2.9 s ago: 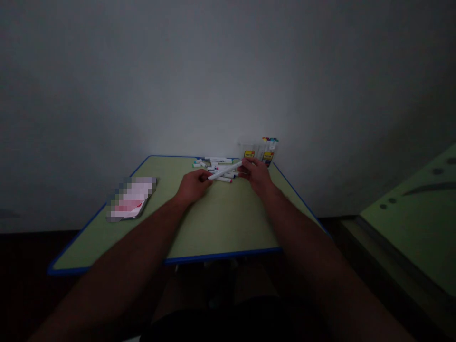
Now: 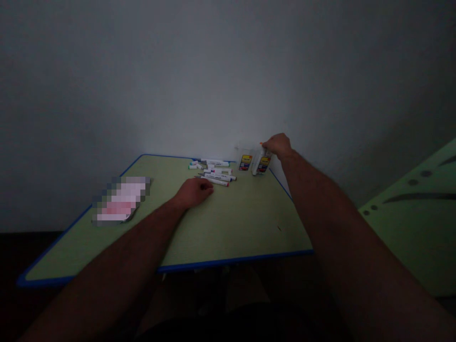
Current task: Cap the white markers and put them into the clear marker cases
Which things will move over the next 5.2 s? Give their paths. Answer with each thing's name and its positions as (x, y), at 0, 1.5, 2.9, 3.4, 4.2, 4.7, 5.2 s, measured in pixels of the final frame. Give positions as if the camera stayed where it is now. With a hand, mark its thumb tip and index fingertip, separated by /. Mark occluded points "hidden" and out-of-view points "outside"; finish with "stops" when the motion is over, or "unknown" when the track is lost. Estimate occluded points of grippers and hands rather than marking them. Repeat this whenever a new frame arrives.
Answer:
white marker with pink ends: (216, 181) (216, 181) (216, 182) (232, 180) (237, 176) stops
left hand: (212, 190)/(212, 190) (188, 180)/(189, 179) (188, 179)/(189, 179) (189, 179)/(189, 180) (212, 169)/(213, 167) (216, 173)/(216, 171) (217, 176)/(219, 173)

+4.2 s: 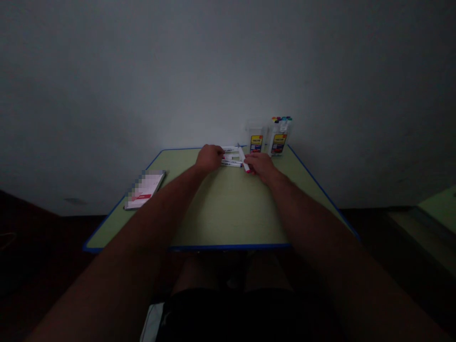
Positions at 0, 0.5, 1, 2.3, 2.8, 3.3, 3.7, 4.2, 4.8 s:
white marker with pink ends: (244, 160) (243, 159) (244, 159) (238, 163) (237, 165) (235, 166) (236, 166) (235, 164) (235, 160)
left hand: (221, 155)/(224, 153) (228, 159)/(229, 157) (229, 162)/(232, 159) (214, 166)/(213, 168) (215, 167)/(213, 167) (215, 167)/(212, 168) (215, 167)/(212, 168) (215, 167)/(211, 168) (211, 164)/(207, 166)
right hand: (243, 161)/(242, 160) (242, 160)/(242, 158) (243, 160)/(242, 159) (237, 161)/(234, 155) (235, 163)/(232, 157) (234, 165)/(231, 157) (234, 166)/(231, 158) (234, 166)/(233, 156) (237, 165)/(237, 161)

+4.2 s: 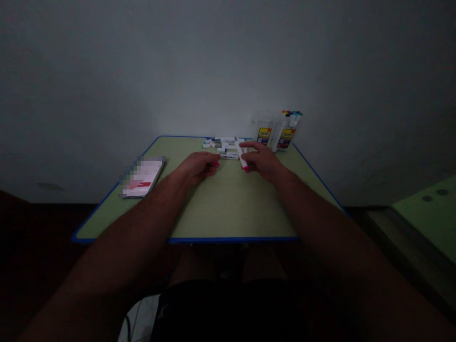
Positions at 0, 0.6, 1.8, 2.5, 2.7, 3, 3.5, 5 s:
white marker with pink ends: (242, 156) (241, 152) (239, 153) (234, 158) (235, 159) (234, 159) (231, 158) (230, 155)
pink and white marker cap: (216, 164) (211, 160) hidden (213, 155) stops
left hand: (221, 158)/(217, 159) (216, 155)/(212, 156) (212, 152)/(208, 154) (217, 154)/(213, 157) (222, 156)/(216, 156) (228, 160)/(221, 158) (223, 159)/(221, 157) (222, 158)/(219, 153)
right hand: (241, 158)/(240, 147) (243, 157)/(243, 153) (243, 157)/(243, 153) (241, 163)/(239, 158) (242, 165)/(239, 159) (242, 167)/(239, 160) (240, 161)/(239, 154) (242, 153)/(246, 155)

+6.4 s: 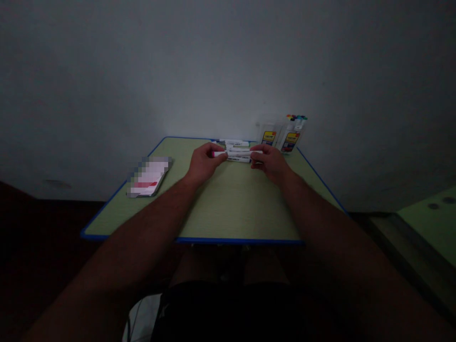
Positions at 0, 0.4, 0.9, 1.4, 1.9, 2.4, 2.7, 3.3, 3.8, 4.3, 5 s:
left hand: (226, 155)/(222, 153) (226, 160)/(223, 157) (225, 163)/(224, 160) (229, 159)/(226, 155) (229, 158)/(226, 156) (228, 158)/(224, 156) (227, 157)/(224, 154) (224, 157)/(221, 152) (225, 157)/(221, 151) (225, 158)/(221, 152) (212, 139)/(224, 146)
right hand: (249, 154)/(252, 150) (247, 156)/(252, 149) (243, 158)/(247, 151) (245, 163)/(246, 158) (244, 164)/(245, 160) (244, 163)/(246, 159) (244, 162)/(246, 157) (248, 161)/(248, 156) (250, 157)/(252, 153) (249, 158)/(251, 153) (244, 162)/(247, 159)

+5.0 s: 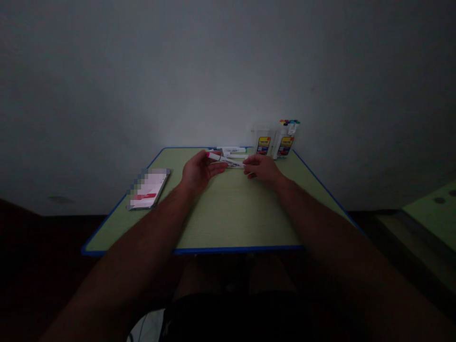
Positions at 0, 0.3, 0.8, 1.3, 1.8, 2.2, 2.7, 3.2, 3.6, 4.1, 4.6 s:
white marker with pink ends: (228, 161) (225, 162) (226, 160) (227, 158) (224, 159) (218, 161) (222, 166) (233, 168) (240, 160) (239, 158) (268, 140)
pink and white marker cap: (213, 156) (210, 156) (211, 156) (212, 154) (208, 153) (205, 147) (231, 150) (242, 161) (254, 152) (254, 151) (285, 127)
left hand: (208, 148)/(220, 154) (208, 150)/(222, 154) (208, 152)/(221, 152) (208, 150)/(221, 150) (217, 160)/(219, 155) (218, 157)/(217, 158) (226, 163)/(224, 166) (231, 173)/(231, 170) (227, 170)/(227, 166) (227, 170)/(227, 164) (228, 181)/(231, 174)
right hand: (242, 168)/(244, 165) (239, 170)/(240, 167) (243, 166)/(242, 165) (243, 165)/(242, 164) (240, 168)/(241, 163) (238, 169)/(240, 166) (238, 163)/(240, 161) (238, 162)/(242, 161) (253, 150)/(256, 152) (254, 146)/(258, 148) (287, 126)/(289, 124)

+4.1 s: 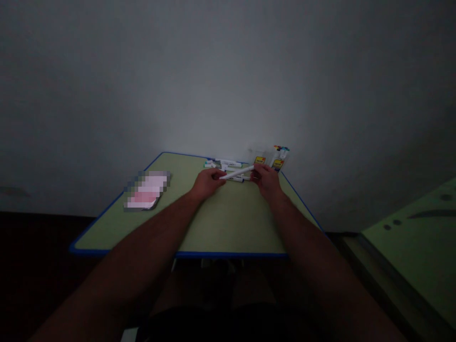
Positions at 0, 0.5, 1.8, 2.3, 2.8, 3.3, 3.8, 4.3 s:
white marker with pink ends: (238, 172) (264, 161) (303, 137) (300, 137) (291, 142) (280, 157) (278, 159) (276, 162)
pink and white marker cap: (252, 168) (279, 152) (318, 127) (312, 127) (300, 131) (285, 147) hidden hidden
left hand: (226, 182)/(226, 176) (225, 192)/(228, 185) stops
right hand: (253, 164)/(256, 166) (280, 151)/(282, 151) (322, 125)/(325, 120) (319, 123)/(321, 119) (304, 128)/(305, 124) (286, 145)/(287, 141) unknown

